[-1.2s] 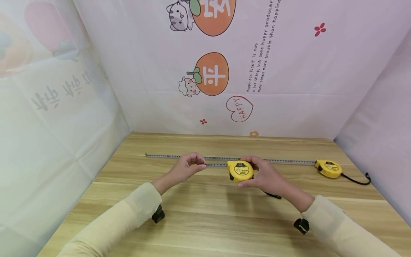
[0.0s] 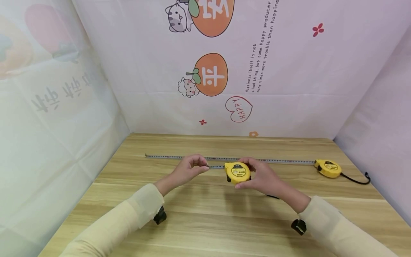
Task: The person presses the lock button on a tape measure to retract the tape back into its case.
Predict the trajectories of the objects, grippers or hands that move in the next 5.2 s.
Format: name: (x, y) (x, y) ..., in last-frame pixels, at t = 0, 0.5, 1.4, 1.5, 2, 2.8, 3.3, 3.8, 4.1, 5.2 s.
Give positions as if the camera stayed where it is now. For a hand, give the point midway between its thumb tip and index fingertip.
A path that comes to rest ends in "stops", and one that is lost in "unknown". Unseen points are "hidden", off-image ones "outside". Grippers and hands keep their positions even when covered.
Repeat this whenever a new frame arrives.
yellow tape measure with black strap: (238, 172) (237, 172) (234, 174) (234, 174) (233, 174) (231, 174) (230, 174) stops
left hand: (212, 168) (213, 168) (216, 169) (216, 169) (218, 169) (219, 169) (220, 169) (221, 170) (220, 170) (224, 176)
right hand: (240, 176) (239, 176) (237, 177) (236, 177) (235, 177) (233, 177) (232, 177) stops

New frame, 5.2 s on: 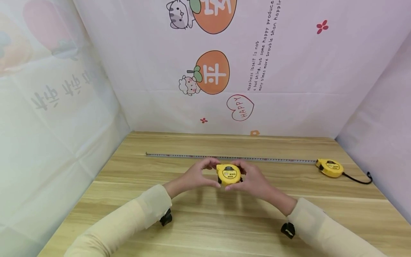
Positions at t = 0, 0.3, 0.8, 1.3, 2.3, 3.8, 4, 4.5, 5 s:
yellow tape measure with black strap: (229, 174) (228, 176) (226, 178) (226, 182) (224, 187) (223, 190) stops
left hand: (225, 175) (225, 177) (225, 180) (225, 182) (223, 187) (223, 190) (223, 190) (223, 188) (220, 181)
right hand: (231, 178) (229, 179) (228, 181) (229, 184) (227, 189) (227, 191) (227, 190) (228, 190) (233, 183)

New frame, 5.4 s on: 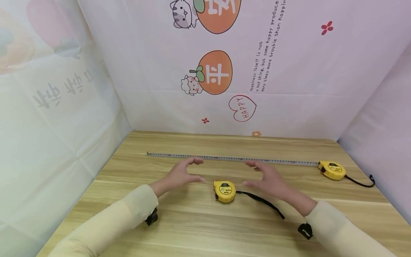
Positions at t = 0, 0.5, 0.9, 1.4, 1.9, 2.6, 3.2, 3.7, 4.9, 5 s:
yellow tape measure with black strap: (333, 170) (333, 170) (333, 170) (333, 170) (329, 168) (328, 168) (328, 167) (328, 168) (335, 161) (335, 160)
left hand: (208, 170) (182, 156) (168, 151) (157, 151) (155, 152) (154, 155) (153, 155) (152, 155) (150, 146) (149, 146)
right hand: (248, 173) (275, 163) (296, 157) (312, 156) (321, 160) (326, 169) (325, 169) (326, 169) (334, 161) (334, 160)

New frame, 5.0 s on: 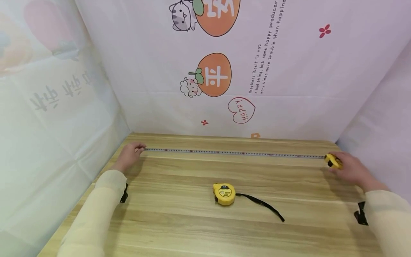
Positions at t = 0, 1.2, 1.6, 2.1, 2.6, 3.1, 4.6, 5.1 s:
yellow tape measure with black strap: (334, 161) (339, 154) (339, 152) (344, 152) (343, 152) stops
left hand: (148, 148) (142, 141) (138, 139) (138, 137) (139, 138) stops
right hand: (333, 162) (336, 154) (336, 151) (336, 154) (337, 158) (338, 161) (338, 156) (337, 155)

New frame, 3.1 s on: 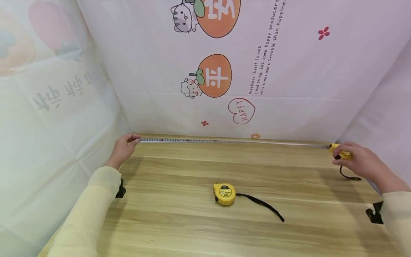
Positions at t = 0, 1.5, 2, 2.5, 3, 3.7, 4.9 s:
yellow tape measure with black strap: (342, 152) (341, 156) (341, 155) (339, 153) (335, 152) (333, 149) (330, 149)
right hand: (337, 161) (337, 156) (337, 155) (336, 153) (332, 152) (332, 149) (329, 149)

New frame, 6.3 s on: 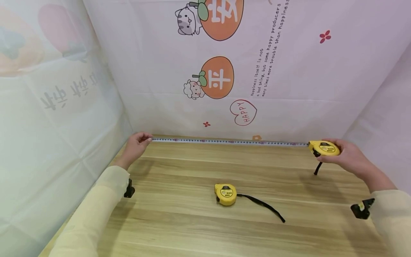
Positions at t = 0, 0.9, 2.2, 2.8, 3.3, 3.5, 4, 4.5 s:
yellow tape measure with black strap: (324, 148) (320, 148) (316, 148) (315, 149) (312, 148) (311, 148) (308, 149) (306, 149)
left hand: (156, 138) (162, 137) (167, 138) (170, 138) stops
right hand: (325, 148) (321, 149) (316, 148) (316, 148) (313, 148) (312, 148) (310, 149) (307, 149)

